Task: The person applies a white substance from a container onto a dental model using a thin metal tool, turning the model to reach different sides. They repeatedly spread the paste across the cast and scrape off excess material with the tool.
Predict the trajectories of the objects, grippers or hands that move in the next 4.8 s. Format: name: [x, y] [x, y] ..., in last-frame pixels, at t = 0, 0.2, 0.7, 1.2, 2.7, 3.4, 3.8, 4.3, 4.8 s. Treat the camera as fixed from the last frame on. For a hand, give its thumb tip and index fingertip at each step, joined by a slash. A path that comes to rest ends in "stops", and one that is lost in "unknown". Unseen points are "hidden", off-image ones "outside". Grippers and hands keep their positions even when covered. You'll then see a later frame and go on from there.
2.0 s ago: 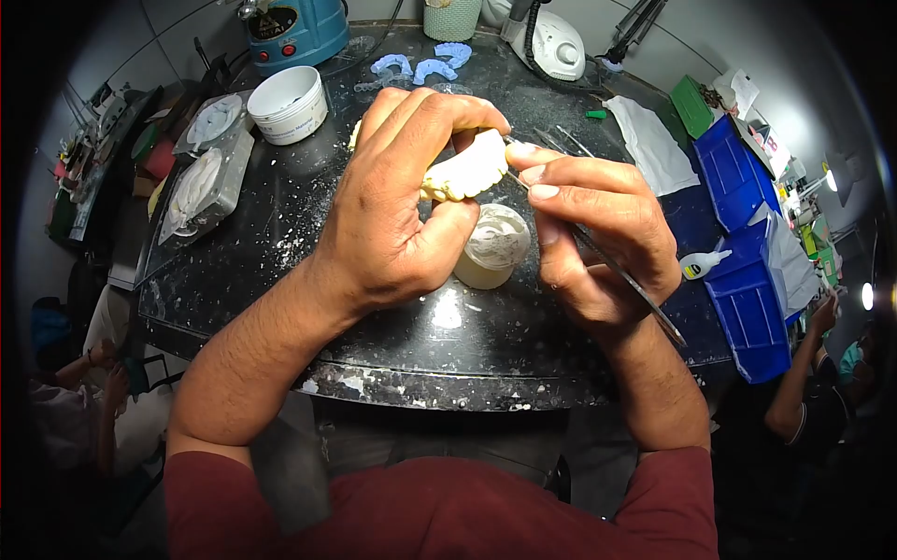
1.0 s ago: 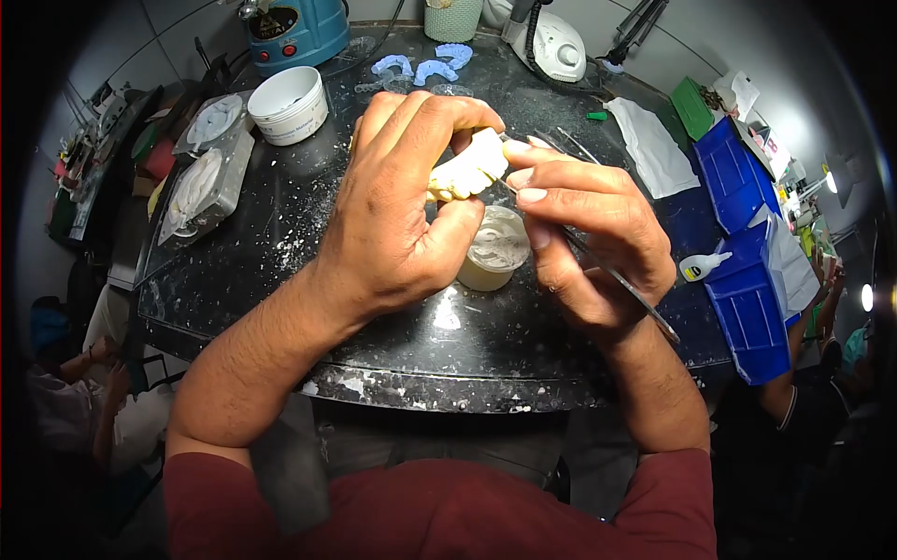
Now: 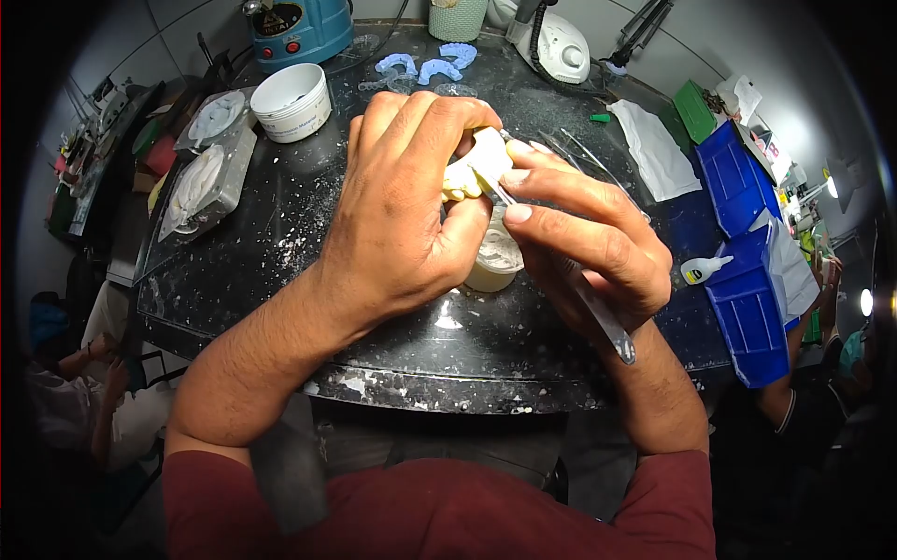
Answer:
pale yellow dental model: [476, 165] [475, 165] [477, 168] [477, 167] [477, 167] [479, 170] [489, 179] [473, 149] [465, 199]
metal scalpel: [559, 263] [555, 266] [555, 263] [560, 267] [558, 262] [603, 266] [635, 256] [655, 200] [589, 254]
left hand: [439, 191]/[486, 125] [437, 191]/[481, 127] [444, 194]/[483, 130] [447, 193]/[481, 135] [455, 193]/[480, 132] [472, 193]/[489, 146] [482, 217]/[529, 156] [468, 204]/[521, 160] [483, 199]/[513, 167]
right hand: [509, 227]/[513, 211] [509, 235]/[507, 216] [508, 231]/[506, 212] [509, 229]/[508, 214] [508, 236]/[507, 211] [566, 209]/[501, 176] [609, 185]/[563, 154] [638, 143]/[611, 104] [536, 228]/[562, 208]

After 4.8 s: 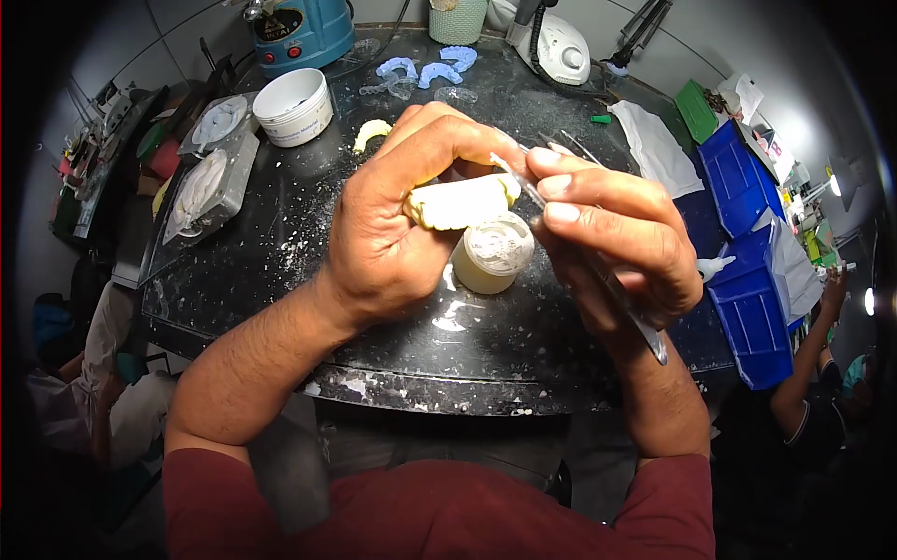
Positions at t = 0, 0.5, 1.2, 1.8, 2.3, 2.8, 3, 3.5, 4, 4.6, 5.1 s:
pale yellow dental model: [461, 202] [432, 127] [465, 171] [468, 179] [470, 186] [473, 195] [473, 193] [462, 202] stops
metal scalpel: [583, 255] [609, 145] [563, 171] [555, 171] [561, 175] [555, 173] [563, 170] [600, 208] [588, 226] [588, 225] [599, 224]
left hand: [479, 201]/[508, 169] [445, 148]/[479, 133] [485, 218]/[491, 189] [481, 224]/[487, 191] [479, 228]/[487, 190] [485, 230]/[483, 192] [477, 228]/[485, 192] [503, 234]/[513, 189] [503, 235]/[509, 188] [499, 237]/[513, 194] [497, 241]/[512, 193]
right hand: [530, 230]/[555, 210] [623, 128]/[554, 134] [527, 186]/[521, 194] [528, 190]/[520, 215] [547, 177]/[527, 212] [532, 183]/[520, 219] [543, 176]/[521, 216] [551, 217]/[576, 174] [559, 239]/[575, 214] [571, 241]/[581, 210] [583, 237]/[592, 207]

